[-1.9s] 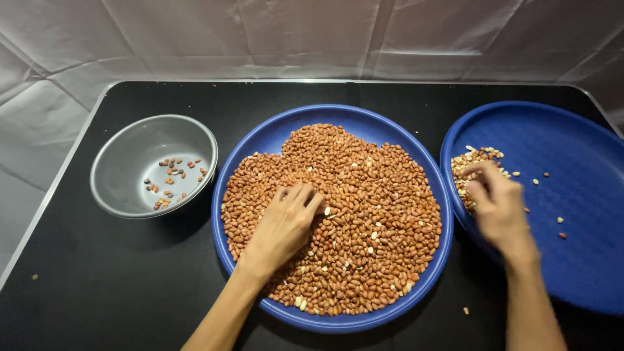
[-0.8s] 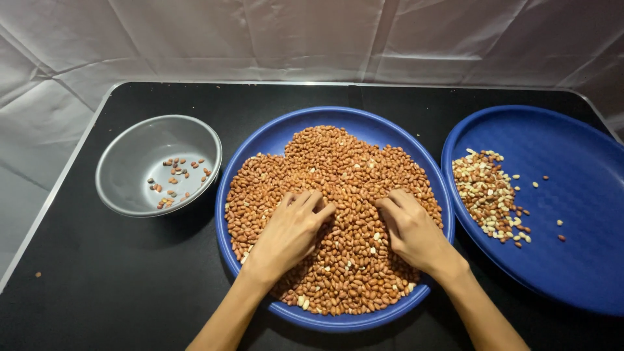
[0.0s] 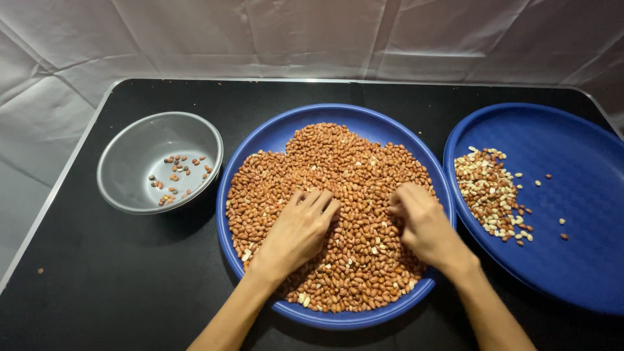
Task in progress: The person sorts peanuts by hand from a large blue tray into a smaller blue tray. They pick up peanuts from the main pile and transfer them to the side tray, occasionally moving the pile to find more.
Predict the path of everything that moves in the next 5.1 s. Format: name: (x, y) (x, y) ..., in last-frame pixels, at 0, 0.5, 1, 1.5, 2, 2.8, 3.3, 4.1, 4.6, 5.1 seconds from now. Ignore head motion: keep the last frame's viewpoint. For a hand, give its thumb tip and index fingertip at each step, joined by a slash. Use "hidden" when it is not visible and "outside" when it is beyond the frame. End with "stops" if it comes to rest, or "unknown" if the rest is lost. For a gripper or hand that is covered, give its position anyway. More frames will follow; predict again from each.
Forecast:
left hand: (318, 225)/(335, 209) (313, 219)/(329, 206) (321, 232)/(348, 217) (297, 201)/(310, 193) (291, 216)/(310, 201) (299, 217)/(311, 206) (309, 216)/(317, 208) (345, 239)/(375, 222) (342, 255)/(395, 244) (346, 250)/(380, 234)
right hand: (400, 213)/(393, 211) (480, 187)/(466, 179) (378, 221)/(366, 201) (513, 166)/(515, 158) (399, 213)/(395, 210) (377, 249)/(378, 241) (387, 235)/(380, 230) (374, 256)/(349, 221) (381, 245)/(361, 226) (479, 180)/(475, 176)

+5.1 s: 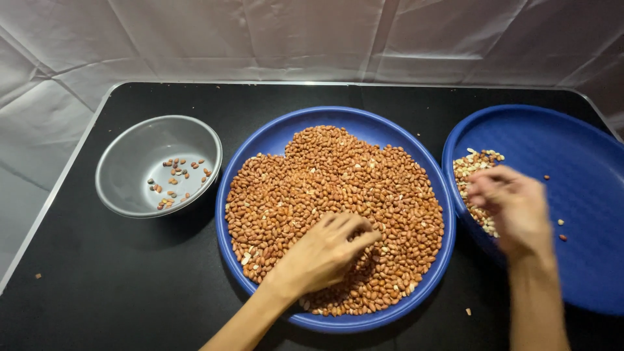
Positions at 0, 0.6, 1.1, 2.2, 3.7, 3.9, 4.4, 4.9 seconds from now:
left hand: (345, 252)/(378, 235) (381, 265)/(396, 235) (335, 235)/(335, 208) (349, 192)/(370, 164) (406, 177)/(394, 152) (404, 206)/(401, 187) (296, 199)/(292, 170) (346, 183)/(344, 169)
right hand: (475, 181)/(472, 177) (472, 172)/(470, 179) (383, 198)/(387, 188) (383, 224)/(391, 219) (403, 216)/(401, 217) (402, 218)/(398, 217) (395, 223)/(397, 226) (389, 226)/(385, 221)

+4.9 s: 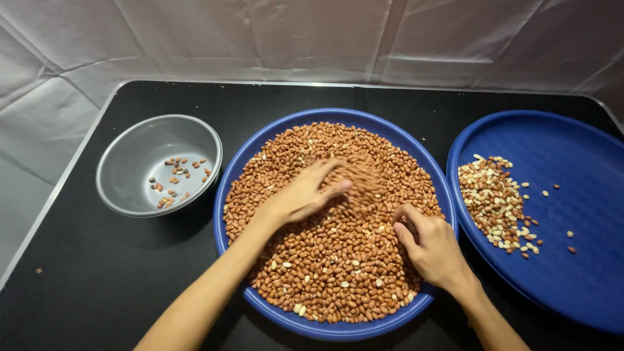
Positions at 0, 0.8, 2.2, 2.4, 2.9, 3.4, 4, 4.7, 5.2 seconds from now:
left hand: (351, 183)/(350, 169) (352, 199)/(355, 193) (334, 198)/(350, 191) (351, 182)/(358, 173) (228, 160)/(222, 161) (283, 184)/(280, 163) (339, 218)/(339, 215) (351, 213)/(364, 211) (368, 231)/(397, 208)
right hand: (393, 228)/(390, 223) (400, 227)/(393, 222) (362, 210)/(354, 203) (360, 178)/(355, 173) (370, 213)/(363, 215) (361, 231)/(350, 217) (416, 197)/(413, 194) (443, 204)/(447, 205) (417, 225)/(411, 219)

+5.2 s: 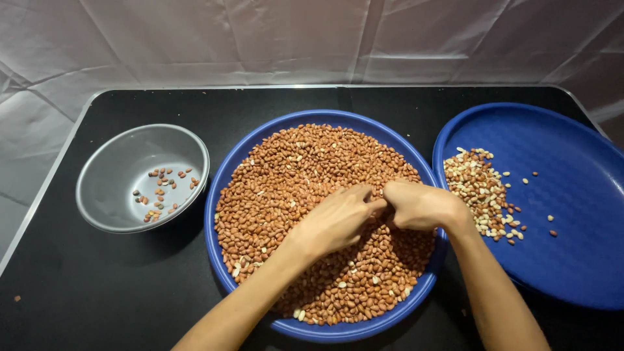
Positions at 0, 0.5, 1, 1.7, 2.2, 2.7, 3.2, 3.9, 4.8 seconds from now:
left hand: (354, 231)/(380, 206) (320, 207)/(333, 180) (326, 206)/(337, 199) (395, 275)/(424, 263) (353, 203)/(352, 184) (324, 152)/(317, 141) (319, 172)/(311, 157) (340, 232)/(348, 216) (332, 251)/(352, 209)
right hand: (401, 221)/(395, 216) (372, 201)/(381, 200) (478, 161)/(486, 171) (471, 161)/(450, 143) (489, 163)/(470, 133) (502, 164)/(493, 137) (480, 159)/(481, 144) (365, 222)/(356, 208) (481, 163)/(473, 168)

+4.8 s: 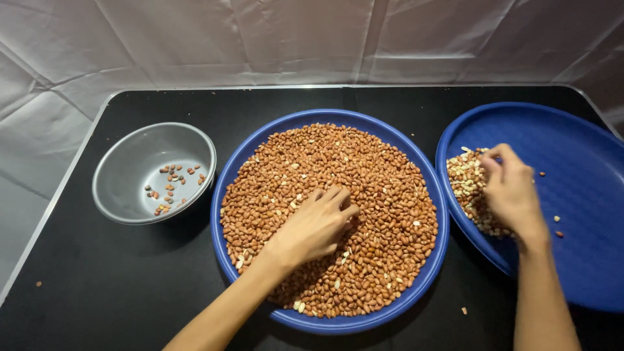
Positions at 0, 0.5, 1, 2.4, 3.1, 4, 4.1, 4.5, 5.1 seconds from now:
left hand: (337, 248)/(358, 207) (332, 224)/(346, 208) (316, 215)/(352, 204) (297, 203)/(307, 186) (295, 200)/(298, 196) (309, 201)/(304, 200) (310, 200)/(304, 199) (306, 197)/(301, 202) (305, 201)/(308, 200)
right hand: (488, 162)/(480, 167) (520, 168)/(513, 176) (523, 175)/(511, 181) (402, 234)/(392, 216) (479, 172)/(479, 175) (417, 240)/(392, 203) (414, 239)/(393, 213) (423, 244)/(414, 231) (411, 234)/(390, 207)

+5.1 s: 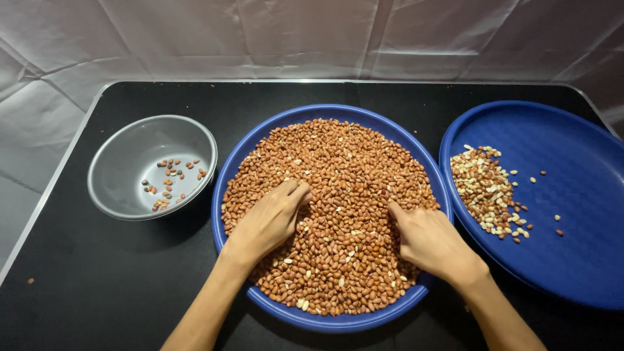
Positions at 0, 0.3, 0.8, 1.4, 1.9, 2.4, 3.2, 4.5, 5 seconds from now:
left hand: (305, 201)/(307, 200) (295, 205)/(312, 198) (295, 206)/(313, 198) (297, 197)/(295, 198) (297, 197)/(295, 199) (299, 195)/(296, 200) (327, 215)/(323, 214) (320, 208)/(311, 200) (301, 204)/(313, 195)
right hand: (410, 235)/(390, 208) (409, 241)/(395, 220) (418, 211)/(407, 202) (437, 210)/(411, 188) (396, 234)/(394, 221) (405, 218)/(403, 204) (398, 206)/(396, 202) (460, 169)/(462, 172) (424, 183)/(425, 181)

